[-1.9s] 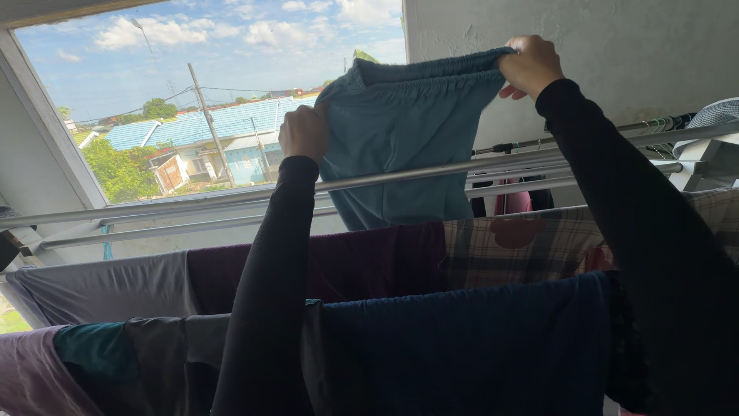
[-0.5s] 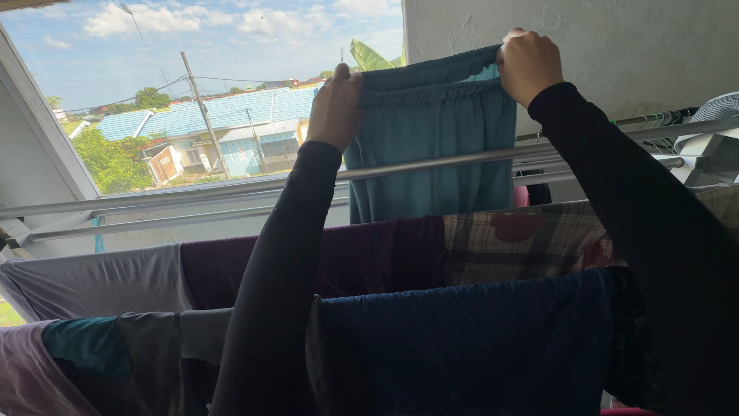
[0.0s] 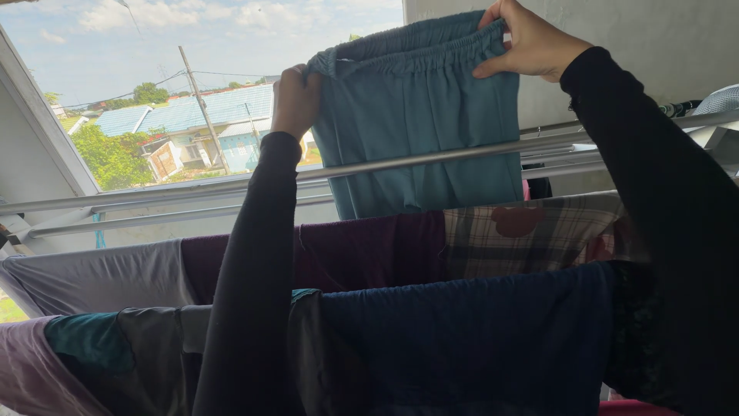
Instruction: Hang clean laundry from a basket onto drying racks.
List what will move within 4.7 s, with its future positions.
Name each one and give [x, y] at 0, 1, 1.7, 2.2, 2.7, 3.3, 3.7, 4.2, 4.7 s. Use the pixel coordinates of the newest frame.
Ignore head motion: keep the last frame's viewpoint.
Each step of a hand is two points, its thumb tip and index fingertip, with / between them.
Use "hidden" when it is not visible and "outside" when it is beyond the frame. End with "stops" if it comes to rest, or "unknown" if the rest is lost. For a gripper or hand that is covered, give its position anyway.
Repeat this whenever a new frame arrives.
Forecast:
teal elastic-waist pants: [418, 121] [429, 169] [538, 165] [596, 144] [636, 148] [636, 148] [636, 148] [636, 148] hidden
left hand: [316, 74]/[312, 84] [364, 152]/[358, 135] [423, 172]/[415, 166] [468, 183]/[470, 138] [463, 194]/[456, 148] [596, 283]/[565, 196] outside outside outside
right hand: [473, 72]/[478, 28] [519, 111]/[499, 107] [687, 93]/[673, 100] [724, 92]/[699, 93] [619, 104]/[627, 82] [684, 243]/[700, 158] outside unknown

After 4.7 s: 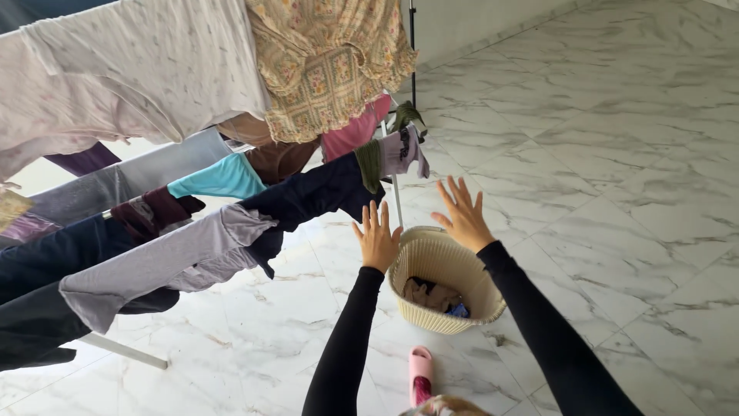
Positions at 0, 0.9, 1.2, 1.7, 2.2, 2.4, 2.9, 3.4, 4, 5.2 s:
beige top: [433, 297] [433, 297] [418, 297] [427, 310] [420, 301] [416, 299] [445, 255] [485, 175] [495, 179] [546, 153]
dark gray-green garment: hidden hidden hidden hidden hidden hidden [414, 259] [443, 198] [442, 176] [421, 213]
beige plastic laundry basket: [446, 281] [446, 281] [444, 276] [448, 283] [435, 271] [443, 268] [459, 268] [475, 282] stops
left hand: [401, 228]/[383, 204] [401, 257]/[384, 242] [395, 259]/[384, 258] [388, 274]/[384, 276] [386, 283]/[383, 283] [389, 270]/[386, 272] [400, 260]/[389, 256] [417, 215]/[427, 220] [461, 183]/[462, 177] [429, 213]/[424, 205]
right hand: [432, 214]/[439, 181] [419, 280]/[420, 280] [417, 310]/[415, 312] [422, 325]/[407, 292] [406, 321]/[420, 297] [410, 312]/[418, 303] [452, 242]/[447, 242] [502, 154]/[486, 153] [504, 158]/[488, 142] [611, 101]/[585, 97]

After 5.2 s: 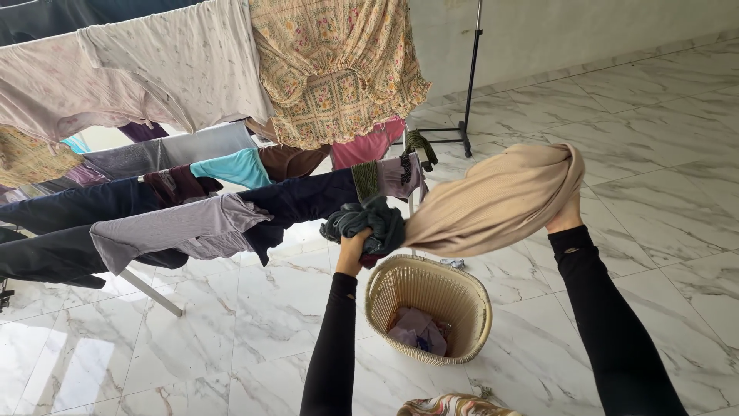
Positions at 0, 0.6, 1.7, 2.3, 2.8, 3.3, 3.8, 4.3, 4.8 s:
beige top: [502, 199] [505, 233] [462, 220] [443, 201] [479, 179] [572, 184] [593, 140] [549, 102] [528, 71]
dark gray-green garment: [367, 226] [385, 195] [410, 170] stops
left hand: [370, 228]/[370, 220] [377, 140]/[375, 138] [461, 216]/[446, 181] [362, 159]/[381, 164] [413, 122]/[435, 116] [588, 109]/[553, 86] [581, 128]/[556, 93] [545, 32]/[536, 39] [498, 57]/[483, 59]
right hand: [574, 161]/[555, 151] [534, 180]/[521, 178] [468, 172]/[469, 168] [551, 122]/[546, 112] [614, 90]/[615, 82] [593, 127]/[582, 114] [607, 46]/[596, 37] [562, 68]/[562, 46] [541, 11]/[531, 10]

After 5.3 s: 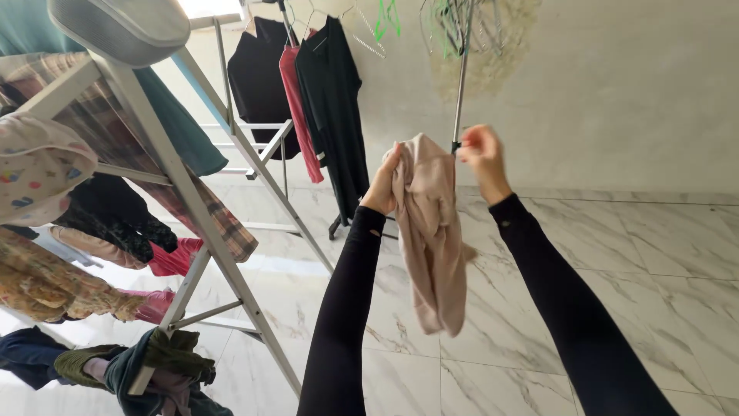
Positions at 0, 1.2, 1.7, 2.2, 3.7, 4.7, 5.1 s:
beige top: [432, 231] [386, 132] [375, 129] [349, 133] [353, 120] [374, 123] [365, 122]
twisted wire hanger: [365, 32] [365, 32] [365, 32] [360, 38] [374, 112] [327, 89] [325, 81]
left hand: [396, 147]/[420, 151] [384, 109]/[353, 82] [351, 88]/[347, 93] [330, 92]/[327, 99] [345, 88]/[342, 85] [318, 81]/[322, 90] [308, 70]/[313, 78]
right hand: [457, 150]/[460, 141] [373, 88]/[359, 82] [358, 48]/[362, 38] [361, 63]/[367, 40] [377, 121]/[365, 118] [373, 104]/[361, 107] [384, 112]/[370, 107]

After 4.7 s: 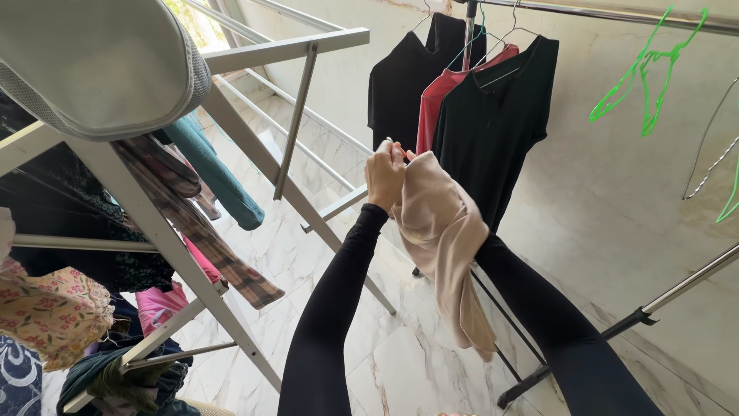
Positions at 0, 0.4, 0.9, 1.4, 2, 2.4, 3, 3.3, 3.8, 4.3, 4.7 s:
beige top: [445, 237] [425, 233] [442, 232] [427, 244] [388, 225] [413, 213] [411, 248] [410, 246] [417, 250] [436, 239] [427, 243]
twisted wire hanger: [401, 159] [397, 153] [388, 141] [393, 144] [397, 145] [380, 165] [410, 190] [401, 193] [403, 182] [433, 186] [449, 185]
left hand: [395, 143]/[398, 154] [386, 123]/[390, 135] [371, 113]/[380, 124] [385, 112]/[391, 128] [389, 130]/[387, 146] [371, 146]/[371, 161] [417, 160]/[419, 168] [414, 166]/[413, 174] [361, 193]/[338, 189] [409, 128]/[410, 127] [441, 153]/[442, 148]
right hand: [466, 206]/[449, 196] [464, 235]/[456, 210] [509, 230]/[490, 223] [473, 251]/[478, 235] [455, 160]/[453, 165] [504, 126]/[511, 128] [467, 200]/[471, 180] [424, 165]/[417, 157] [416, 161]/[415, 158] [431, 171]/[430, 169] [454, 163]/[448, 156]

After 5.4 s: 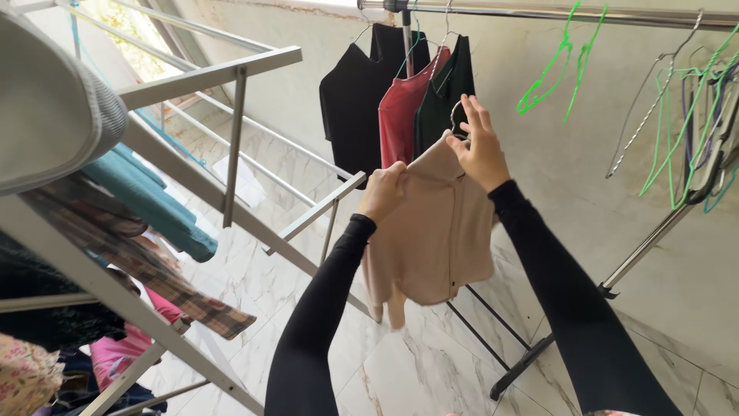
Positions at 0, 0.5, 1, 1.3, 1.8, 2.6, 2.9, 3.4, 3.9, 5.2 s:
beige top: [430, 231] [467, 136] [455, 124] [461, 143] [460, 225] stops
dark gray-green garment: outside outside outside outside outside outside outside outside outside [49, 307]
twisted wire hanger: [455, 129] [470, 21] [470, 21] [470, 21] hidden hidden hidden hidden hidden hidden
left hand: [406, 172]/[404, 175] [447, 80]/[445, 82] [439, 85]/[436, 86] [444, 109]/[438, 110] [363, 237]/[359, 232] outside outside outside outside outside/[32, 273]
right hand: [448, 135]/[464, 94] [449, 144]/[451, 122] [449, 140]/[451, 117] [456, 147]/[456, 125] [416, 217]/[408, 190] [213, 387]/[197, 360] outside outside [75, 366]/[70, 361] [95, 322]/[101, 295]

